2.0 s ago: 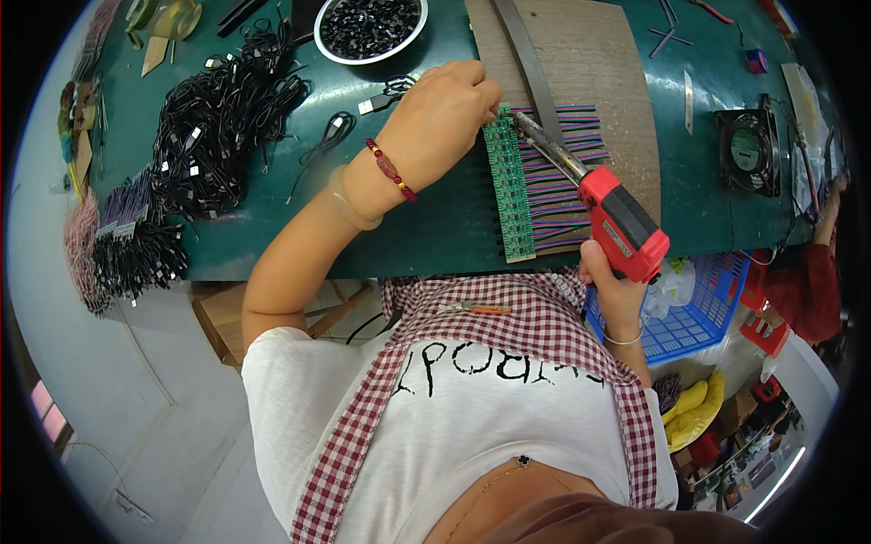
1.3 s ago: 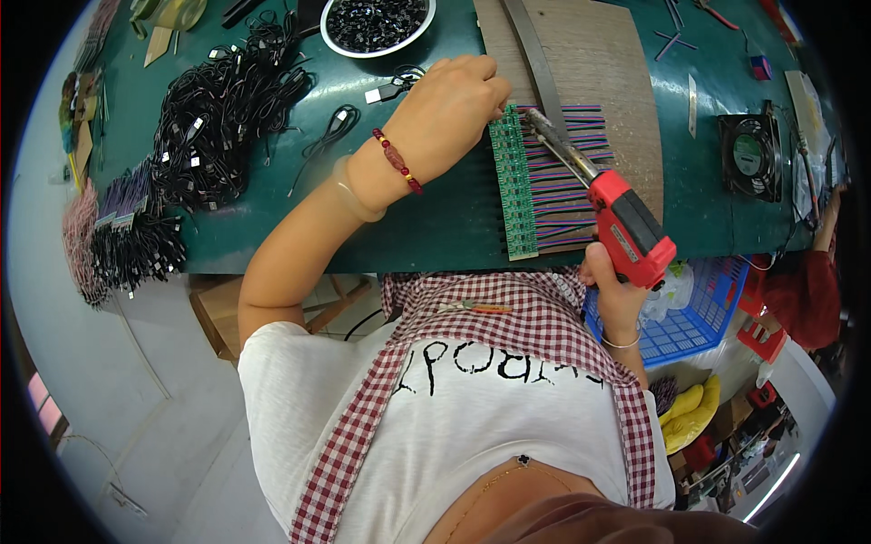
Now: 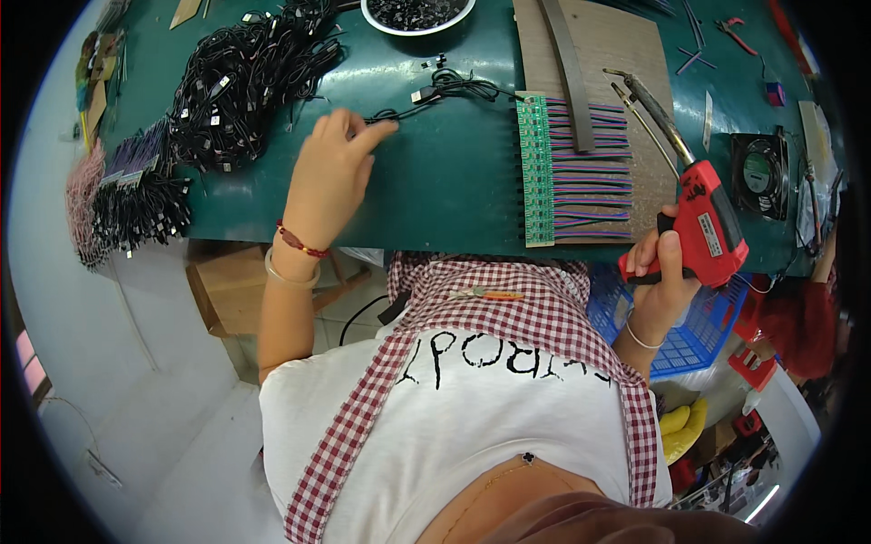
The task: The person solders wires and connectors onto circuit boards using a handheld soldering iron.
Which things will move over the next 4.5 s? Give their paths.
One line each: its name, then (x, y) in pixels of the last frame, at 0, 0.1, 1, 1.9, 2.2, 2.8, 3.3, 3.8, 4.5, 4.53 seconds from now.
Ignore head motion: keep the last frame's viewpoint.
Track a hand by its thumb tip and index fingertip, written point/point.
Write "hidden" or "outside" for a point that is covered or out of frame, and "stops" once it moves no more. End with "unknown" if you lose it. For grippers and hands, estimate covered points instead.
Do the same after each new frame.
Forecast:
red soldering gun: (698, 197) (697, 197) (634, 149) (621, 172) (631, 162) (634, 162) (640, 169) (641, 170) (634, 144) (636, 145)
coiled black USB cable: (380, 117) (381, 111) (510, 210) (482, 281) (511, 223) (507, 254) (518, 215) (497, 269) (517, 218) (517, 219)
left hand: (370, 149)/(371, 118) (375, 141)/(376, 112) (551, 211)/(542, 210) (558, 217)/(548, 234) (555, 224)/(549, 232) (556, 213)/(554, 227) (560, 215)/(554, 224) (559, 215)/(555, 230) (545, 206)/(550, 203) (546, 206)/(550, 202)
right hand: (669, 231)/(669, 205) (669, 230)/(667, 204) (572, 213)/(585, 186) (572, 221)/(581, 200) (580, 222)/(586, 201) (579, 219)/(582, 200) (582, 221)/(581, 206) (582, 224)/(585, 205) (576, 209)/(585, 191) (574, 209)/(583, 192)

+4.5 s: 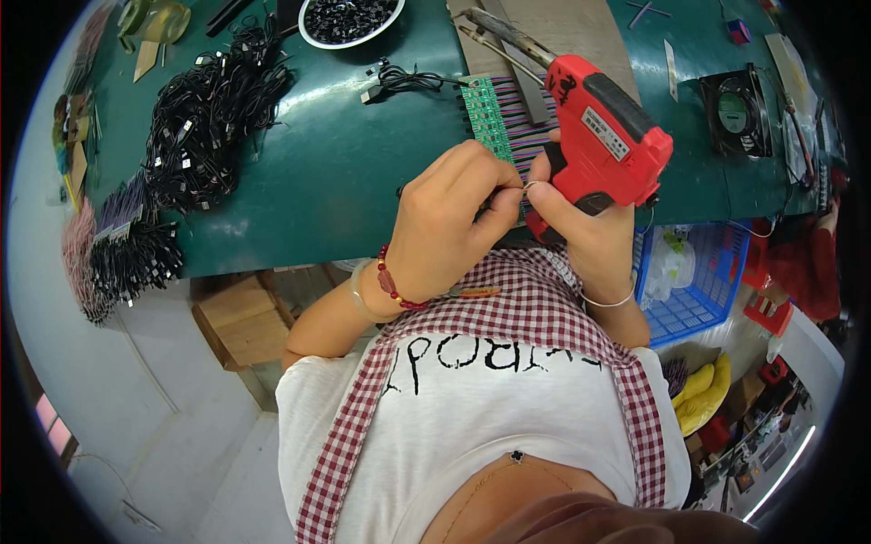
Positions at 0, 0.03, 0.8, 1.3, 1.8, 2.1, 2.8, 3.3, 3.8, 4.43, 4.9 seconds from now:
red soldering gun: (585, 106) (587, 107) (634, 151) (603, 170) (610, 173) (603, 178) (604, 181) (622, 171) (651, 158) (670, 148) (647, 127)
coiled black USB cable: (485, 205) (485, 206) (369, 129) (376, 130) (374, 126) (372, 124) (374, 124) (373, 130) (403, 122) stops
bunch of black USB cables: (256, 72) (256, 72) (256, 72) (256, 72) (256, 72) (256, 72) (256, 72) (256, 72) (260, 78) (312, 101) (312, 101)
left hand: (505, 188)/(507, 184) (505, 188)/(507, 183) (466, 96)/(460, 91) (470, 92)/(462, 92) (468, 90)/(460, 90) (469, 91)/(459, 90) (468, 91)/(459, 90) (456, 96)/(453, 86) (281, 108)/(261, 88) (288, 180)/(261, 159) (389, 193)/(405, 160)
right hand: (536, 185)/(543, 165) (533, 185)/(541, 166) (603, 198)/(600, 204) (577, 218)/(584, 210) (588, 218)/(595, 194) (585, 223)/(590, 204) (586, 224)/(588, 204) (594, 213)/(596, 198) (630, 200)/(623, 172) (652, 189)/(639, 162) (603, 185)/(609, 146)

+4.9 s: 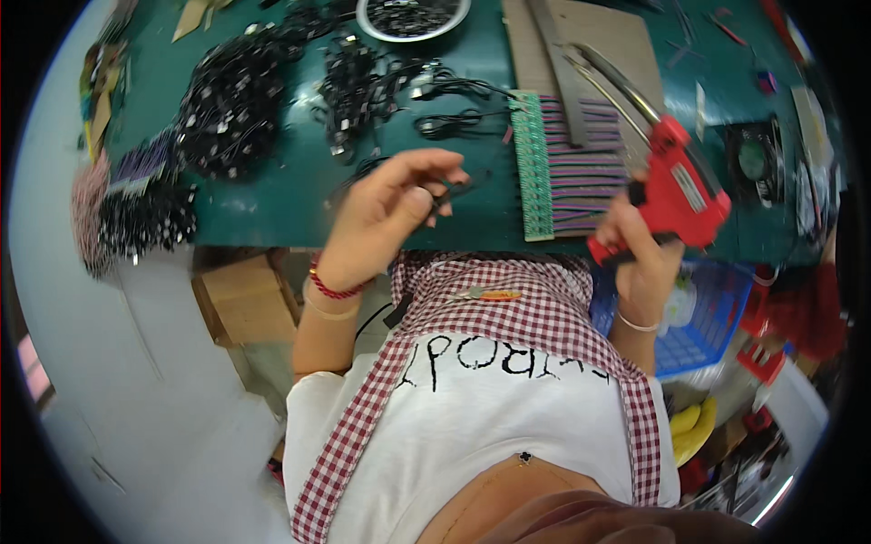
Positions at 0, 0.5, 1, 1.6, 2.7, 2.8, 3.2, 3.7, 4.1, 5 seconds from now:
red soldering gun: (674, 159) (636, 140) (629, 154) (627, 142) (620, 208) (619, 209) (625, 212) (628, 214) (629, 216) (625, 224)
coiled black USB cable: (441, 196) (524, 225) (530, 216) (464, 186) (415, 124) stops
left hand: (431, 188)/(448, 160) (542, 228)/(551, 209) (557, 215)/(554, 215) (543, 199)/(543, 197) (511, 117)/(510, 112) stops
right hand: (628, 208)/(637, 173) (583, 203)/(592, 178) (580, 214)/(588, 197) (577, 198)/(587, 176) (593, 249)/(602, 233) (592, 249)/(602, 231) (598, 251)/(607, 232) (602, 250)/(609, 234) (601, 254)/(610, 236) (598, 259)/(607, 235)

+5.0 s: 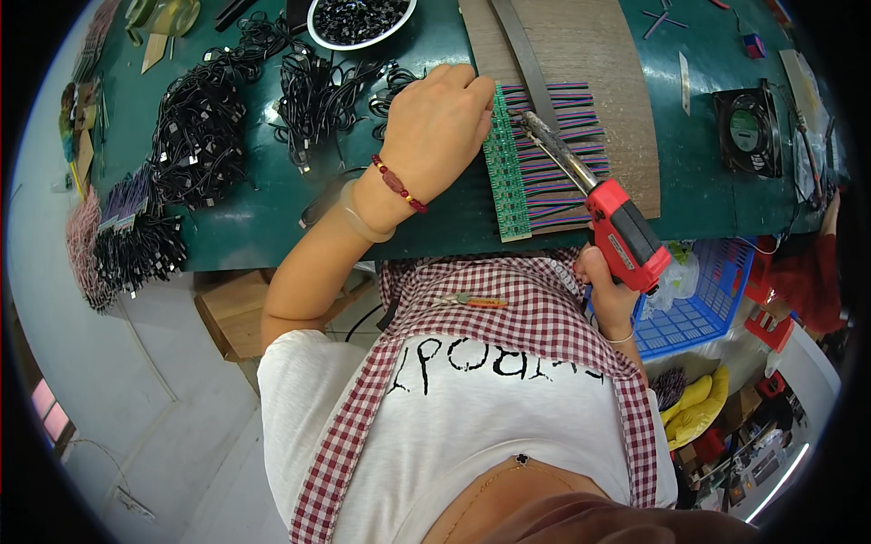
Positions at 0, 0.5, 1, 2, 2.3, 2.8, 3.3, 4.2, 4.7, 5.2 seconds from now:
red soldering gun: (614, 212) (637, 207) (671, 171) (608, 150) (640, 142) (630, 171) (642, 168) (619, 139) (624, 204) (606, 215)
coiled black USB cable: (380, 132) (409, 133) (409, 133) (409, 133) (409, 133) (409, 133) (409, 133) (409, 133) hidden hidden
coiled black USB cable: (316, 209) (348, 191) (388, 171) (498, 221) (501, 226) (508, 230) (510, 229) (421, 158) (381, 130) (380, 132)
left hand: (483, 107)/(478, 104) (415, 133)/(418, 104) (391, 176)/(381, 171) (533, 223)/(521, 215) (531, 223)/(527, 218) (538, 227)/(535, 233) (544, 231)/(540, 232) (519, 186)/(517, 178) (482, 120)/(478, 114) (485, 122)/(479, 114)
right hand: (587, 251)/(595, 225) (607, 242)/(611, 215) (628, 221)/(632, 184) (555, 216)/(564, 197) (581, 215)/(593, 167) (553, 237)/(579, 179) (557, 235)/(583, 179) (561, 201)/(567, 185) (597, 244)/(601, 226) (582, 253)/(588, 236)

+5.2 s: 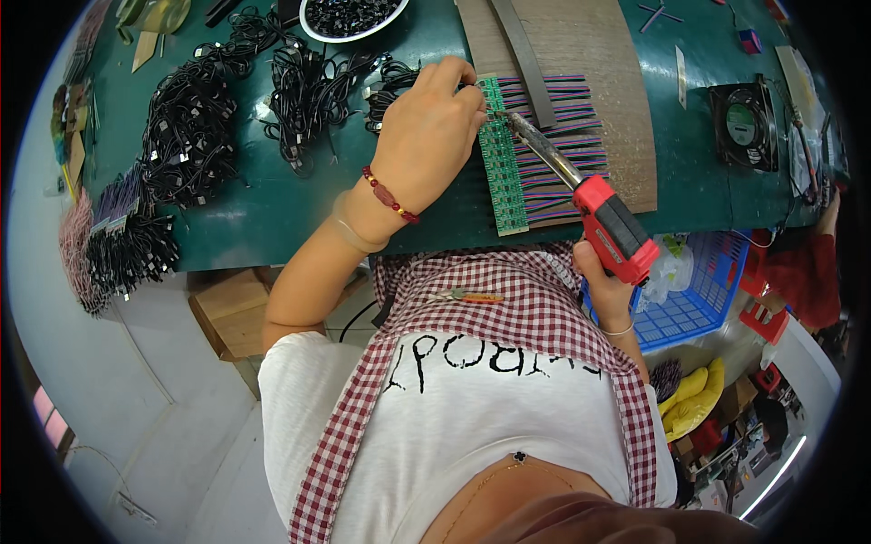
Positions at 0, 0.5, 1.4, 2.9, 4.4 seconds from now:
red soldering gun: (602, 208) (608, 209) (797, 271) (596, 221) (678, 184)
coiled black USB cable: (373, 125) (373, 126) hidden (373, 127) (406, 129)
left hand: (479, 114)/(473, 106) (478, 115)/(473, 106) (464, 116)/(457, 111) (479, 110)/(475, 105) (352, 96)/(331, 64)
right hand: (578, 246)/(584, 229) (581, 247)/(591, 218) (778, 258)/(778, 241) (567, 255)/(572, 252) (622, 228)/(629, 187)

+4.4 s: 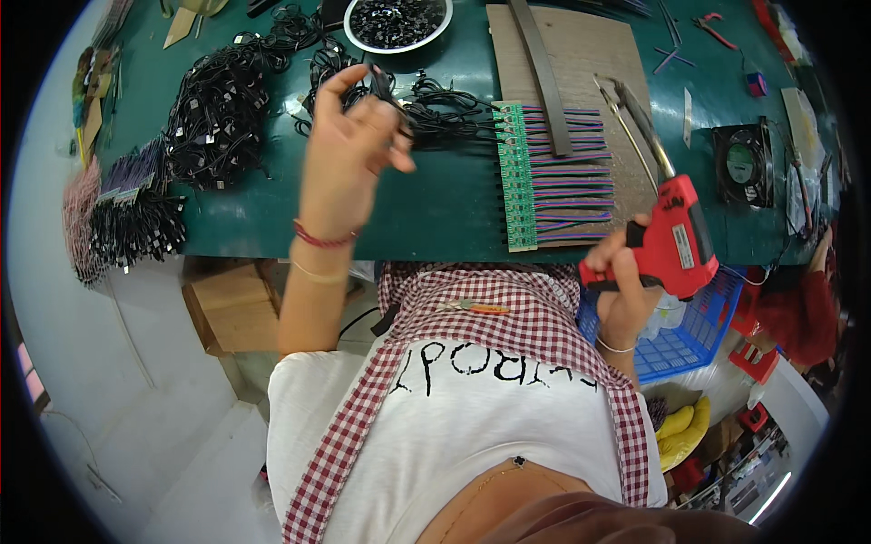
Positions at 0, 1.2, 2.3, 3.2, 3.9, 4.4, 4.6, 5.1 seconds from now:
red soldering gun: (676, 211) (675, 164) (619, 185) (618, 178) (617, 155) (616, 162) (646, 195) (604, 247)
coiled black USB cable: (381, 90) (498, 238) (503, 280) (507, 237) (503, 224) hidden hidden hidden
left hand: (387, 106)/(368, 74) (520, 233)/(516, 224) (540, 241)/(536, 250) (544, 238)/(537, 238) (521, 211)/(523, 206) (514, 187)/(516, 181) (497, 151)/(493, 146) (496, 150)/(489, 146)
right hand: (624, 250)/(632, 213) (613, 210)/(619, 194) (568, 238)/(571, 222) (560, 234)/(563, 222) (550, 215)/(572, 180) (554, 216)/(563, 199) (605, 237)/(612, 207) (571, 282)/(578, 271)

